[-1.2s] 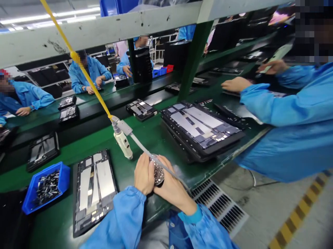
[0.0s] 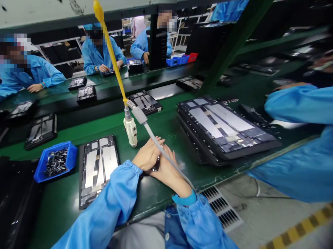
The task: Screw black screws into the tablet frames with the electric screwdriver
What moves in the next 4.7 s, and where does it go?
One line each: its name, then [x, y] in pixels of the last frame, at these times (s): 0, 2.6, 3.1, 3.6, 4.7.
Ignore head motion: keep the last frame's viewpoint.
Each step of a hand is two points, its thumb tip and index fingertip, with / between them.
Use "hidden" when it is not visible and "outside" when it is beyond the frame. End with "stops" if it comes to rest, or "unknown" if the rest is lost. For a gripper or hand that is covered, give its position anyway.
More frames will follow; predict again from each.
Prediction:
cream electric screwdriver: [131, 131] [164, 130] [163, 131] [161, 140] [141, 169]
round metal screw tray: [155, 163] [152, 150] stops
right hand: [145, 166]/[156, 145] [141, 130]/[148, 138] [140, 131]/[149, 141] [136, 145]/[138, 146] [125, 168]/[121, 163]

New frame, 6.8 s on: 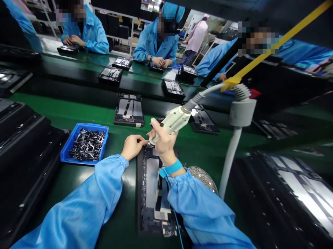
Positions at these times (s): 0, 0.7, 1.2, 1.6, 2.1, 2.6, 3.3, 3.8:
cream electric screwdriver: [171, 124] [174, 127] [146, 138] [166, 141] [181, 148] [182, 148] [184, 147] [184, 147]
small thin black strip part: [148, 142] [137, 137] [131, 157] [138, 161] [141, 168] [141, 169] [141, 172] [142, 173]
left hand: [145, 141]/[146, 144] [135, 137]/[139, 140] [128, 159]/[131, 158] [136, 161]/[136, 163] [143, 168]/[139, 168] [142, 170]/[140, 168] [141, 170]/[136, 168] [142, 172]/[137, 170]
right hand: [152, 119]/[154, 130] [148, 123]/[151, 137] [126, 136]/[133, 149] [143, 137]/[146, 152] [152, 145]/[151, 159] [154, 145]/[153, 159] [155, 143]/[156, 161] [156, 143]/[157, 163]

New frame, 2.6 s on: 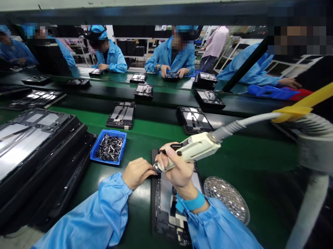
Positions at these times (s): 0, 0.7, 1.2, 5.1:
small thin black strip part: [156, 172] [157, 175] [157, 176] [167, 177]
left hand: [157, 172]/[155, 172] [156, 173]/[151, 172] [157, 174]/[152, 173] [169, 180]/[169, 178]

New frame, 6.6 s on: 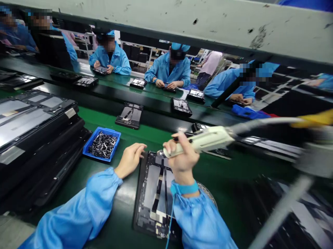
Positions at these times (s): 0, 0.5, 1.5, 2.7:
cream electric screwdriver: [200, 142] [167, 134] [179, 136] [178, 137]
small thin black strip part: [146, 149] [151, 150] stops
left hand: [143, 148]/[149, 149] [149, 150]/[152, 153] [152, 156]/[153, 152] [152, 152]/[154, 155]
right hand: [178, 132]/[173, 140] [153, 130]/[155, 140] [164, 128]/[163, 136] [163, 129]/[162, 136]

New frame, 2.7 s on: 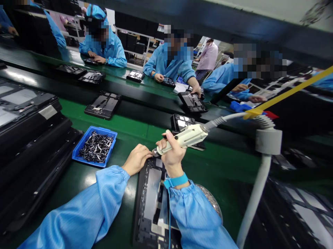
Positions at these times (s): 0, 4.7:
cream electric screwdriver: [184, 139] [279, 222]
left hand: [151, 154]/[153, 157] [115, 148]/[111, 141]
right hand: [166, 130]/[164, 137] [237, 197]/[231, 201]

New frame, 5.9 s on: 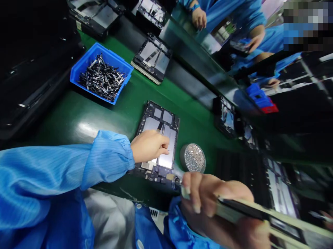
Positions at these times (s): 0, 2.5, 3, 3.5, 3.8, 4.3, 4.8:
cream electric screwdriver: [260, 218] [262, 162] [272, 166] [215, 71] [185, 70] [184, 67] [182, 67]
small thin black strip part: [168, 150] [138, 101] [146, 99] [145, 101] [145, 101] [144, 100] hidden
left hand: [165, 152]/[162, 153] [138, 100]/[133, 96] [144, 97]/[142, 99] [143, 98]/[144, 103] [141, 100]/[145, 104] [141, 100]/[144, 104] [144, 134]/[149, 130]
right hand: [252, 209]/[215, 189] [240, 143]/[224, 150] [273, 149]/[254, 148] [188, 56]/[180, 77] [165, 55]/[161, 75] [162, 53]/[159, 76] [161, 49]/[158, 73]

